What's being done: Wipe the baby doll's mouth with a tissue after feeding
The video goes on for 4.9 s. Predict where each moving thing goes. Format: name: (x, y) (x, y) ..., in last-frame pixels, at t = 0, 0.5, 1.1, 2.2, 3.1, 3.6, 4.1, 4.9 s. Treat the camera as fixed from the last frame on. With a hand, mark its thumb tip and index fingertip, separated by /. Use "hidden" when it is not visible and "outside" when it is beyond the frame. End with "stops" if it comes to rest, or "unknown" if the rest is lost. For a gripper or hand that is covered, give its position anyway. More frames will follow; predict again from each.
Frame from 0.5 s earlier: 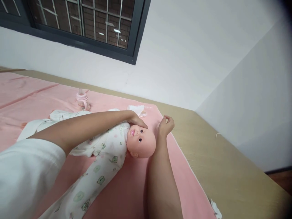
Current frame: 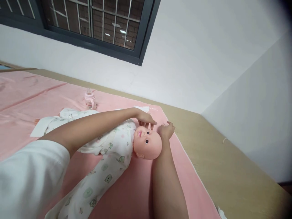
white tissue: (143, 109) (143, 109) (143, 109) (145, 100) (130, 106) (130, 114) (137, 109) (136, 112)
left hand: (157, 127)/(153, 131) (141, 114)/(139, 118) (126, 107)/(126, 110) (126, 111)/(127, 113) (135, 110)/(135, 107) (133, 112)/(133, 115) (135, 112)/(134, 114) (139, 114)/(137, 115)
right hand: (163, 127)/(167, 122) (163, 128)/(168, 123) (154, 118)/(152, 116) (158, 90)/(157, 94) (149, 97)/(143, 97) (144, 106)/(146, 104) (151, 98)/(153, 102) (147, 102)/(147, 99)

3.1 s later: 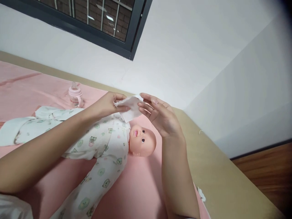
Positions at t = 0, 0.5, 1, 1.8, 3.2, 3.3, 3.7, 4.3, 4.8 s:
white tissue: (130, 106) (129, 115) (136, 109) (135, 112) (128, 135) (128, 135) (127, 134) (132, 129) (134, 130)
left hand: (132, 109)/(132, 106) (131, 112)/(130, 114) (133, 111)/(131, 113) (138, 115)/(135, 115) (130, 133)/(124, 131) (130, 132)/(125, 131) (129, 131)/(124, 129) (133, 125)/(132, 129) (128, 126)/(133, 134)
right hand: (151, 98)/(142, 96) (143, 106)/(144, 104) (150, 97)/(150, 101) (145, 101)/(144, 98) (141, 116)/(141, 116) (141, 116)/(141, 117) stops

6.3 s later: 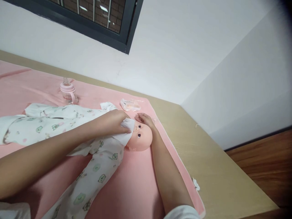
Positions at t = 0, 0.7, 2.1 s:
left hand: (125, 129)/(120, 127) (125, 123)/(119, 123) (126, 123)/(124, 128)

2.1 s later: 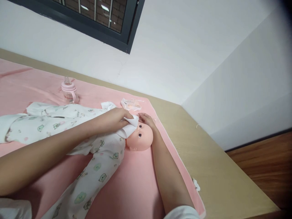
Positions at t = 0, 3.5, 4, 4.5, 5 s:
white tissue: (130, 125) (130, 102) stops
right hand: (140, 114)/(139, 114) (144, 101)/(145, 98) (161, 112)/(158, 111) (157, 115)/(153, 114) (153, 115)/(155, 112)

